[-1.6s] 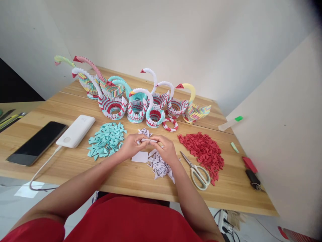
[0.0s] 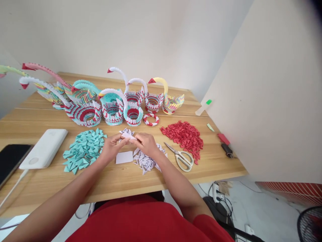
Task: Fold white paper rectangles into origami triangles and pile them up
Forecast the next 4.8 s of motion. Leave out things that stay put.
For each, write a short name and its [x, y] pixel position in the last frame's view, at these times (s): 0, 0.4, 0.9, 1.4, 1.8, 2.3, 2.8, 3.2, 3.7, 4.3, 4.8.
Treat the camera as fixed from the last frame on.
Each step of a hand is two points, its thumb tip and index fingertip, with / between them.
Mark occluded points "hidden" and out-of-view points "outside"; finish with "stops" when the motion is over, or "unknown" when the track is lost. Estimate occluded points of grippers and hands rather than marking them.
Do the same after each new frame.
small white paper piece: [128, 136] [126, 135] [129, 135] [128, 134] [127, 135] [127, 136] [122, 134] [127, 138] [130, 137] [132, 139] [132, 140]
left hand: [129, 140]/[128, 143] [124, 138]/[125, 143] [126, 138]/[126, 144] [124, 134]/[124, 139] [127, 137]/[125, 144] [124, 134]/[122, 143] [118, 131]/[119, 140] [125, 134]/[122, 144] [128, 139]/[129, 142] [129, 142]/[130, 146] [129, 143]/[130, 148]
right hand: [130, 140]/[137, 145] [136, 137]/[134, 133] [132, 139]/[131, 132] [132, 138]/[132, 141] [131, 138]/[133, 142] [132, 138]/[135, 145] [131, 140]/[134, 145] [134, 140]/[127, 140] [133, 138]/[131, 140] [135, 136]/[135, 138] [134, 137]/[133, 137]

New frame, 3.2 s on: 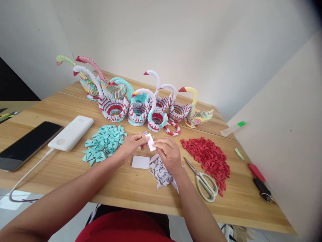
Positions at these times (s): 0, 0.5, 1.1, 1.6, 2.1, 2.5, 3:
left hand: [150, 137]/[145, 148] [151, 143]/[151, 147] [152, 147]/[151, 152] [152, 148]/[151, 154] [154, 147]/[150, 152] [152, 148]/[148, 153] [155, 147]/[151, 151]
right hand: [158, 146]/[151, 145] [157, 144]/[155, 145] [160, 143]/[158, 144] [158, 143]/[156, 143] [158, 143]/[153, 136] [154, 145]/[151, 144] [157, 144]/[154, 146]

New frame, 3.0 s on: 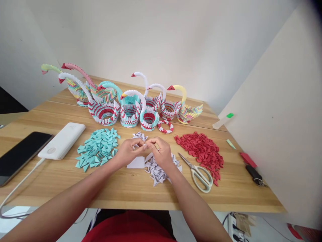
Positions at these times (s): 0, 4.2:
right hand: [149, 143]/[146, 144] [165, 201]/[159, 192]

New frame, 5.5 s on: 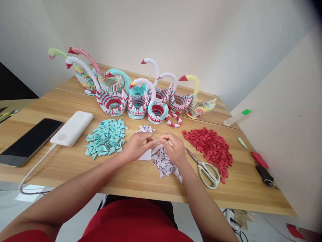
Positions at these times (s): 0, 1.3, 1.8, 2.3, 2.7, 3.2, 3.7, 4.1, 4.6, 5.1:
small white paper piece: [157, 141] [156, 134] [154, 135] [155, 134] [155, 134] [156, 136] [157, 136] [157, 135] [158, 135] [157, 140]
left hand: [158, 141]/[154, 145] [156, 136]/[155, 133] [155, 137]/[153, 142] [155, 135]/[153, 136] [153, 136]/[152, 135] [154, 137]/[154, 135] [157, 139]/[156, 137] [155, 138]/[153, 140] stops
right hand: [161, 139]/[159, 141] [160, 140]/[155, 139] [162, 140]/[153, 140] [161, 140]/[153, 140] [160, 139]/[157, 139] [160, 137]/[160, 139] [161, 137]/[162, 130] [157, 141]/[157, 132] [156, 141]/[155, 133] [160, 138]/[160, 137]

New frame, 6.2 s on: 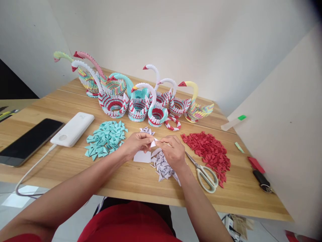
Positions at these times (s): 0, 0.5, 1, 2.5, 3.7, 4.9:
small white paper piece: [153, 143] [154, 142] [154, 145] [160, 147] [157, 142] [157, 138]
left hand: [156, 138]/[153, 143] [155, 138]/[152, 141] [157, 141]/[154, 144] [158, 146]/[156, 148] [156, 143]/[153, 148] [155, 141]/[153, 147]
right hand: [161, 144]/[154, 144] [165, 138]/[160, 133] [158, 141]/[157, 145] [161, 141]/[159, 144] [160, 142]/[159, 145] [161, 141]/[160, 142]

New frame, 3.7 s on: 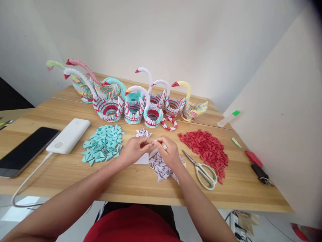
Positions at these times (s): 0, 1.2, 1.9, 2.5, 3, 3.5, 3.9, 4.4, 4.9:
right hand: [156, 142]/[155, 146] [157, 141]/[156, 143] [157, 141]/[157, 143] [156, 141]/[156, 134] [155, 141]/[157, 144] [155, 140]/[159, 145] [155, 141]/[159, 146] [155, 141]/[159, 146] [158, 138]/[157, 140]

